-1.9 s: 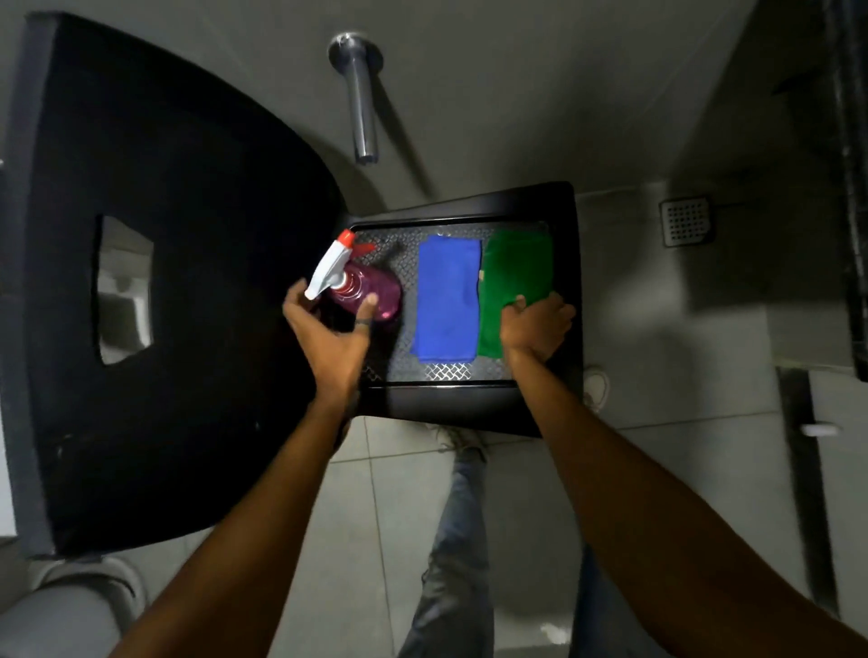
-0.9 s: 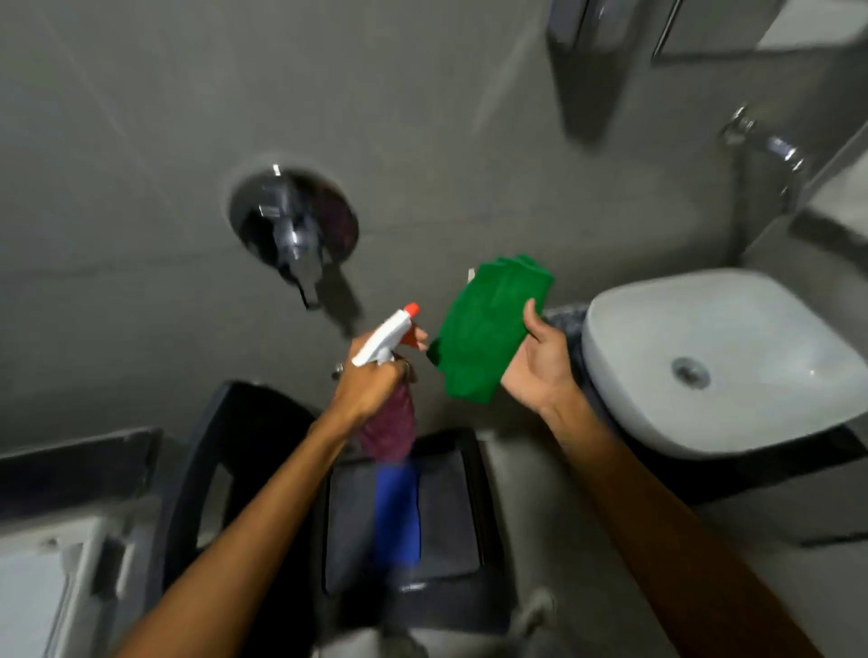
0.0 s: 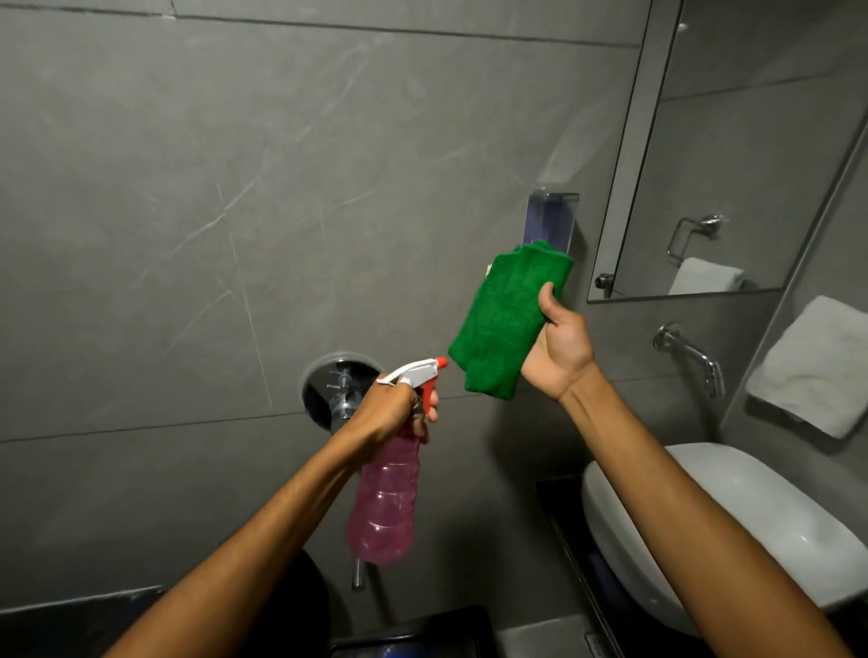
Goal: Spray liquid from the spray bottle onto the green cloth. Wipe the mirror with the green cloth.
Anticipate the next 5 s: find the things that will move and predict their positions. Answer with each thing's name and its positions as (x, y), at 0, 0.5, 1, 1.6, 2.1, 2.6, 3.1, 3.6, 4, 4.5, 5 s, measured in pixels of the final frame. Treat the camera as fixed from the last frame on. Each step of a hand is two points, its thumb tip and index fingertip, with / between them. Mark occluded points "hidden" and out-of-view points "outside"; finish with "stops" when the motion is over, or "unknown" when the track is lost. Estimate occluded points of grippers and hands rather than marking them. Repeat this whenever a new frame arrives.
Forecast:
pink spray bottle: (389, 472) (411, 450) (363, 571) outside outside stops
green cloth: (507, 319) (497, 325) (479, 410) (460, 535) (487, 494) (618, 362) (642, 229) (706, 234) (778, 235) (738, 224) (674, 134)
left hand: (416, 397)/(446, 358) (415, 410)/(435, 341) (380, 533)/(377, 497) outside (442, 492)/(468, 503) (612, 363)/(597, 364) (628, 135)/(629, 84) (624, 126)/(632, 61) (617, 129)/(630, 61) (623, 128)/(632, 62) (626, 58)/outside
right hand: (541, 285)/(501, 288) (531, 291)/(491, 294) (505, 387)/(473, 392) (494, 517)/(466, 512) (524, 468)/(488, 470) (640, 362)/(603, 339) (623, 230)/(635, 200) (684, 237)/(705, 202) (765, 233)/(790, 210) (724, 212)/(751, 186) (636, 122)/(662, 76)

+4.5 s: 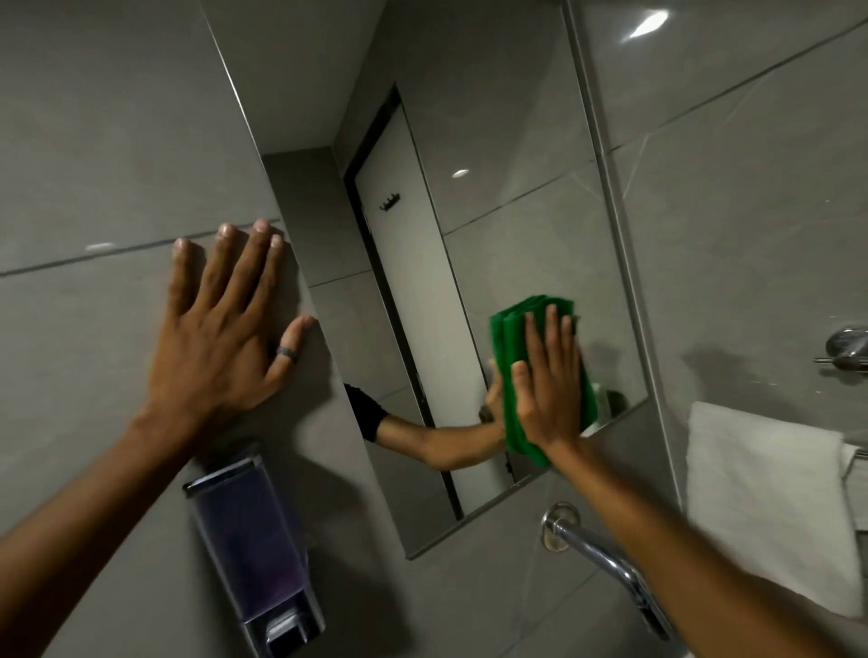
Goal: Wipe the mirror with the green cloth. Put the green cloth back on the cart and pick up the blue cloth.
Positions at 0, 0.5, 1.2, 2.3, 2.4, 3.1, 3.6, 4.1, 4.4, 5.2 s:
green cloth: (540, 377) (374, 314) (561, 223) (537, 92) (562, 117) (351, 308) outside outside outside outside
left hand: (304, 321)/(270, 238) (248, 239)/(229, 168) (245, 196)/(217, 116) (250, 205)/(200, 128) (248, 204)/(200, 125) (188, 209)/(196, 177) outside unknown
right hand: (522, 357)/(536, 314) (329, 304)/(331, 241) (547, 182)/(568, 149) (517, 36)/(539, 3) (547, 71)/(568, 38) (375, 249)/(318, 240) outside outside outside outside

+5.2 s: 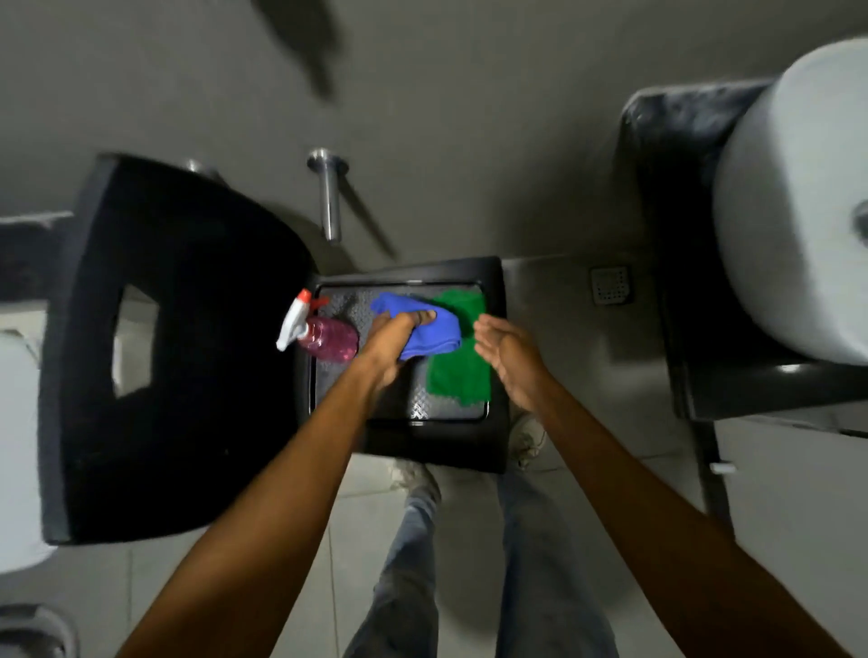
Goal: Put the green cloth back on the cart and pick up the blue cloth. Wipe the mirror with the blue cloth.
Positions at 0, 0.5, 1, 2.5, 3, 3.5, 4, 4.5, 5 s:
blue cloth: (423, 327) outside hidden hidden hidden hidden hidden hidden hidden
right hand: (481, 333)/(479, 324) outside unknown

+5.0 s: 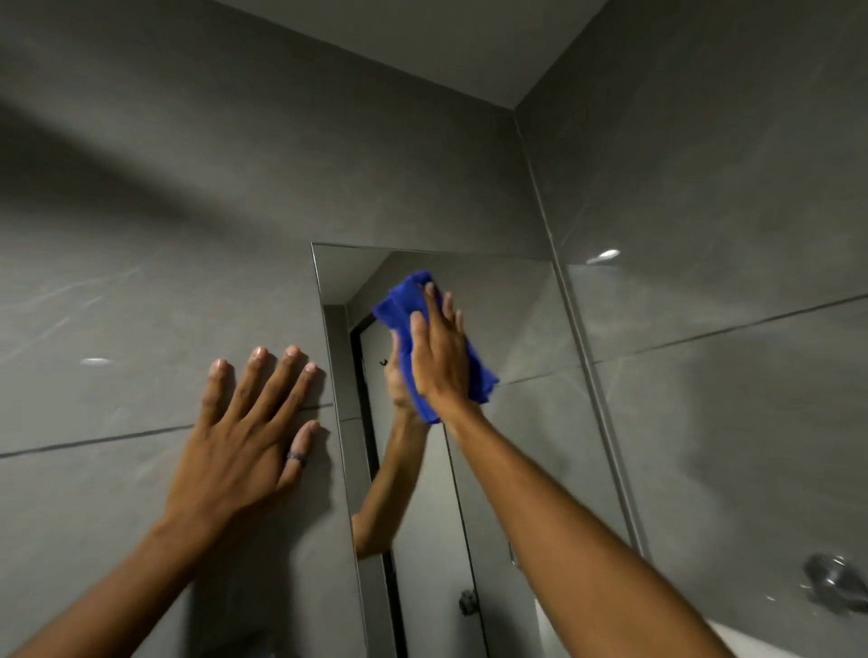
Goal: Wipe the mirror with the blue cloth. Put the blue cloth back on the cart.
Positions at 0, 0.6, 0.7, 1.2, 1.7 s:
blue cloth: (431, 346) outside outside hidden hidden
left hand: (310, 433)/(302, 371) outside outside unknown
right hand: (419, 314)/(430, 290) outside outside unknown

